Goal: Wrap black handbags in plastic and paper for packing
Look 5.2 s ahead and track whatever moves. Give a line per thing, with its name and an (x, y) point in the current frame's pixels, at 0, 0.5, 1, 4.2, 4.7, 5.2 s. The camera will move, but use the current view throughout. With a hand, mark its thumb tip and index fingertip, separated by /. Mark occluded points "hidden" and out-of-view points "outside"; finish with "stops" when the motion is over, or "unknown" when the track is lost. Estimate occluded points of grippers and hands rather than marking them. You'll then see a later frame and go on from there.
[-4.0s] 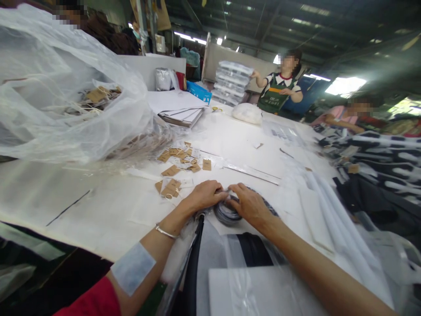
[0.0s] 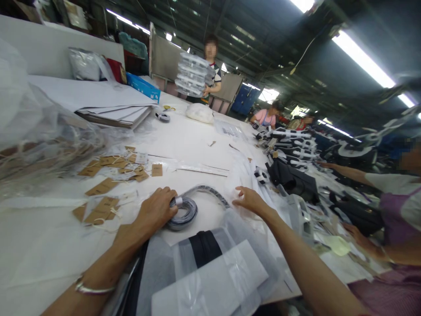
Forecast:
small paper strip: (212, 143) (212, 143) (212, 143) (212, 145) (217, 159) (187, 186)
right hand: (235, 202)/(235, 194) (241, 186)/(242, 188) (243, 211)/(241, 205) (197, 145)/(202, 146) (218, 149)/(219, 150) (182, 183)/(184, 174)

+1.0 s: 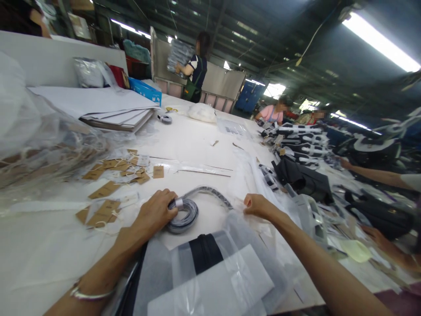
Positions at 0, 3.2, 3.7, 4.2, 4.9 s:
small paper strip: (215, 143) (214, 144) (217, 158) (179, 190) (181, 192)
right hand: (247, 213)/(245, 207) (199, 145)/(204, 145) (218, 149)/(220, 149) (177, 185)/(181, 176) (174, 195)/(184, 179)

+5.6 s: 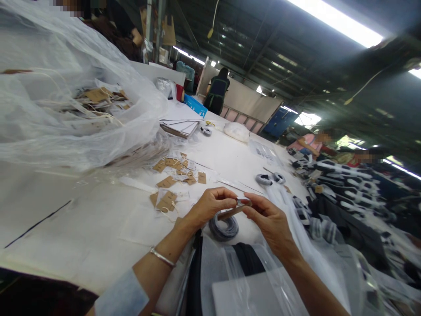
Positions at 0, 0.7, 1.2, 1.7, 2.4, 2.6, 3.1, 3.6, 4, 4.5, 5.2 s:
coiled wrapped shoulder strap: (224, 226) (224, 226) (224, 226) (224, 226) (224, 226) (224, 226) (224, 226) (222, 224) (225, 220) (227, 221) (226, 217)
small paper strip: (236, 207) (234, 205) (235, 202) (238, 199) (243, 209) (236, 211) (253, 207) (233, 219) (239, 222) (229, 210) (228, 214)
left hand: (237, 203)/(236, 201) (237, 199)/(232, 197) (234, 202)/(232, 199) (235, 199)/(228, 198) (243, 212)/(232, 209) (240, 215)/(231, 211) (224, 203)/(221, 197) (216, 212)/(219, 207) (216, 210)/(221, 205) (219, 210)/(223, 204) (223, 191)/(219, 206)
right hand: (243, 206)/(244, 195) (235, 208)/(239, 196) (235, 208)/(238, 199) (236, 203)/(239, 200) (272, 221)/(273, 201) (238, 217)/(233, 213) (253, 207)/(253, 206) (235, 227)/(237, 226) (234, 227)/(233, 224) (230, 215)/(229, 216) (234, 209)/(225, 201)

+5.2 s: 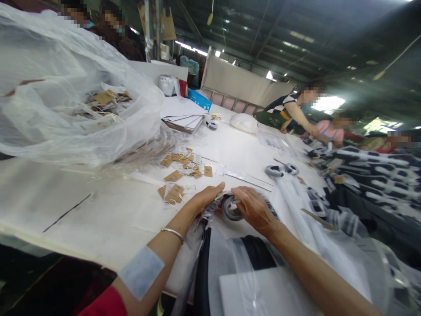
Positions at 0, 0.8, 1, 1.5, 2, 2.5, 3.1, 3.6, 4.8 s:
coiled wrapped shoulder strap: (232, 207) (226, 209) (228, 212) (232, 216) (236, 234) (238, 241) (237, 239) (237, 242) (231, 238)
small paper strip: (233, 205) (225, 191) (228, 194) (236, 201) (241, 216) (233, 227) (233, 227) (233, 231) hidden
left hand: (227, 183)/(225, 197) (224, 191)/(222, 196) (229, 193)/(224, 195) (233, 202)/(229, 204) (238, 223)/(240, 218) (239, 238)/(237, 226) (240, 240)/(237, 221) (239, 240)/(240, 232) (240, 223)/(234, 216)
right hand: (239, 200)/(229, 192) (232, 198)/(226, 199) (232, 196)/(229, 199) (236, 202)/(242, 205) (242, 220)/(244, 212) (247, 232)/(242, 238) (242, 236)/(239, 236) (245, 229)/(241, 236) (233, 245)/(232, 218)

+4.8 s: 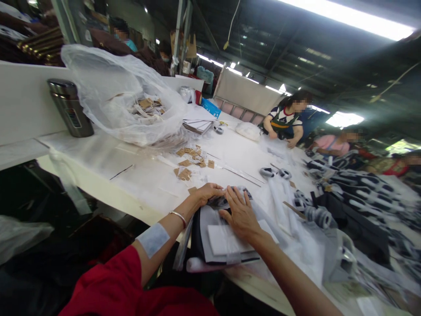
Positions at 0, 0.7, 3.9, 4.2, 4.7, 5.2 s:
left hand: (228, 193)/(225, 191) (225, 195)/(224, 190) (223, 185)/(222, 188) (225, 190)/(222, 189) stops
right hand: (222, 208)/(224, 192) (229, 191)/(224, 196) (291, 220)/(289, 223) (226, 190)/(228, 198) (223, 187)/(226, 195) (225, 193)/(229, 195)

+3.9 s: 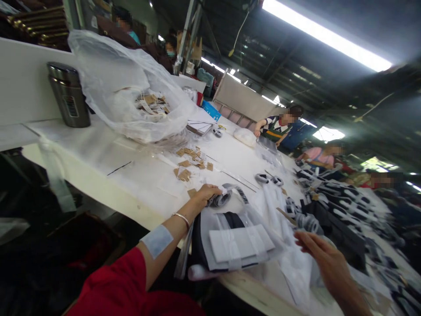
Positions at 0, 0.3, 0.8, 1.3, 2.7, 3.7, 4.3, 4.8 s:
black handbag in translucent wrapping: (234, 239) (234, 239) (234, 239) (234, 239) (234, 239) (247, 241) (240, 232) (235, 229)
coiled wrapped shoulder strap: (219, 198) (217, 199) (217, 200) (218, 201) (233, 195) (242, 199) (237, 197) (232, 191)
left hand: (222, 189)/(221, 191) (225, 194)/(221, 192) (225, 194)/(222, 190) (224, 195)/(223, 190) (205, 205)/(199, 197) (220, 225)/(211, 226) (220, 222)/(213, 215) (214, 222)/(206, 212)
right hand: (289, 227)/(285, 229) (229, 195)/(229, 202) (223, 191)/(226, 199) (225, 197)/(228, 199) (301, 270)/(296, 265) (294, 253)/(276, 247) (284, 254)/(276, 248) (272, 264)/(250, 264)

